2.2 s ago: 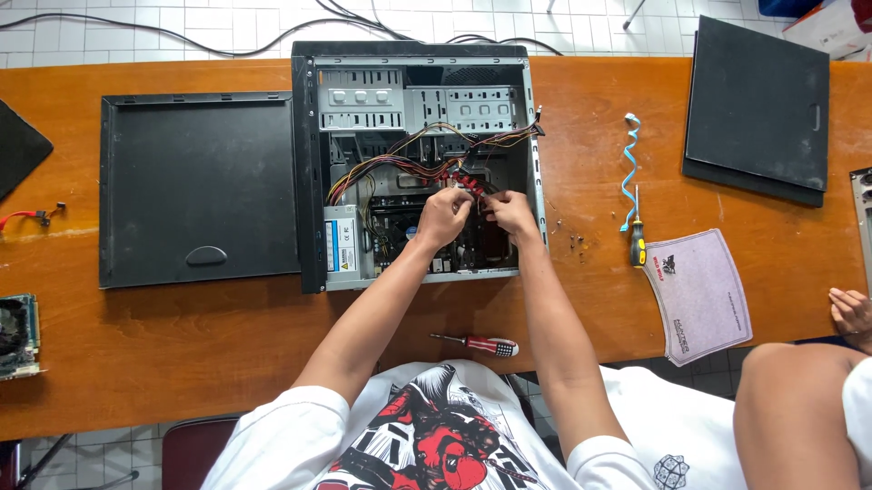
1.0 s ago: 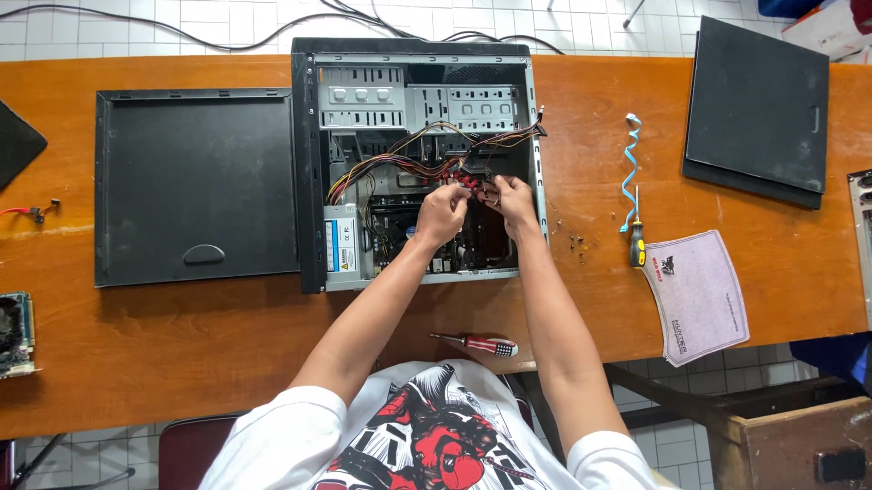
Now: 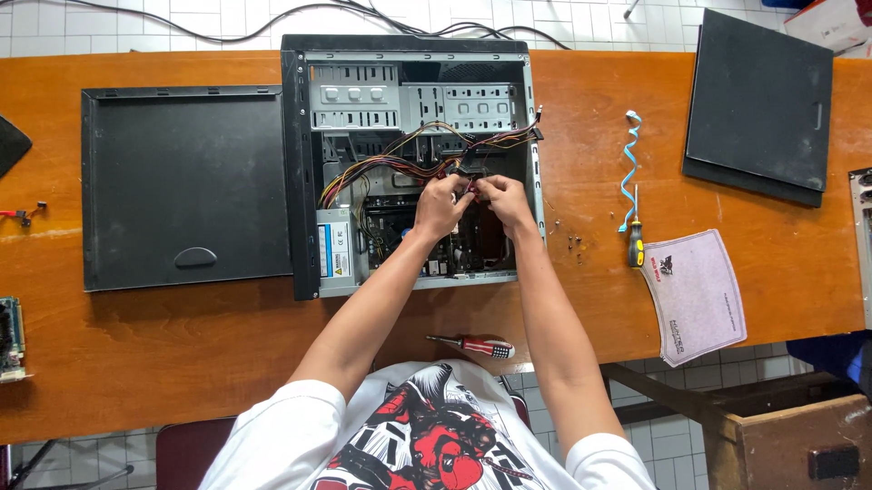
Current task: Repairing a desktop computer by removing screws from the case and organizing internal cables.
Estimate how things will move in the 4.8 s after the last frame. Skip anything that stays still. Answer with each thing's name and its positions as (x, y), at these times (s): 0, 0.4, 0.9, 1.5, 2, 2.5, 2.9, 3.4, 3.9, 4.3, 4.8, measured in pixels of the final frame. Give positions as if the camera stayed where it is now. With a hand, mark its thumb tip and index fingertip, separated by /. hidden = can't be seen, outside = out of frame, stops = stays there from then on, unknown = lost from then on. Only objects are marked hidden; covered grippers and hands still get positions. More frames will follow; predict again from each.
left hand: (471, 196)/(468, 183) (465, 190)/(470, 178) (464, 190)/(468, 186) (455, 187)/(460, 182) stops
right hand: (475, 181)/(474, 179) (483, 179)/(477, 180) (477, 182)/(476, 185) (492, 186)/(489, 187) stops

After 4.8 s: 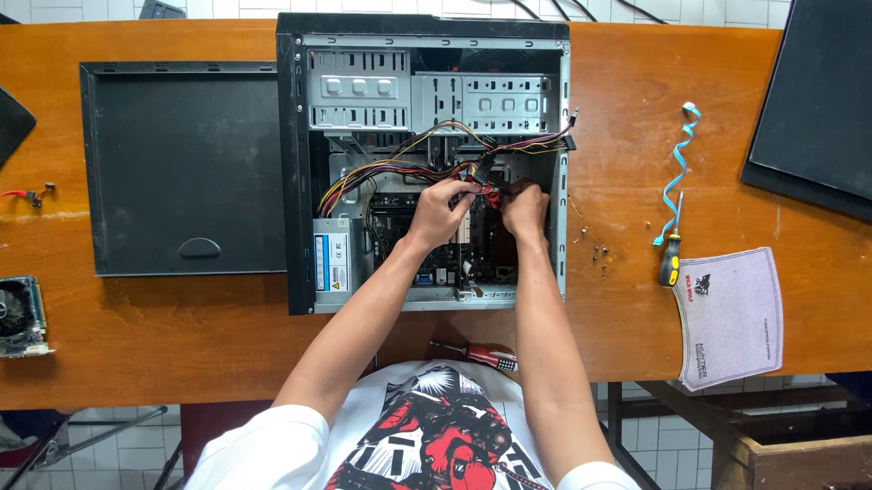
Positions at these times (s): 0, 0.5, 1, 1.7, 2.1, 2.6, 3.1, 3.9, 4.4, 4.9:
right hand: (507, 196)/(507, 194) (508, 195)/(505, 197) (504, 195)/(507, 193) (503, 199)/(503, 191) (504, 200)/(502, 194) (501, 201)/(504, 192) (510, 202)/(508, 196) (488, 197)/(482, 188) (486, 200)/(484, 194) (484, 200)/(484, 196)

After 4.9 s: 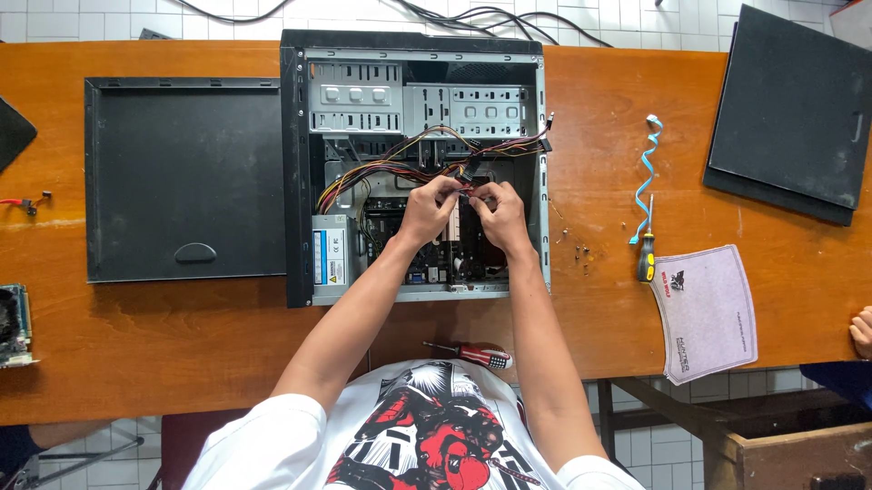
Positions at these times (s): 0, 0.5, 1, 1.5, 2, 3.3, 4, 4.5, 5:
bundle of thin red and black connector wires: (467, 192) (463, 190) (477, 201) (493, 197) stops
left hand: (455, 194)/(461, 186) (452, 201)/(459, 193) (380, 242)/(387, 231) (372, 248)/(378, 243) (371, 245)/(378, 242) (371, 246)/(378, 241) (372, 244)/(378, 242) stops
right hand: (472, 198)/(472, 194) (467, 197)/(470, 192) (480, 199)/(478, 193) (499, 200)/(506, 190) (495, 200)/(491, 198) (506, 198)/(507, 194) (499, 200)/(499, 194) (498, 205)/(497, 197) (496, 203)/(491, 197)

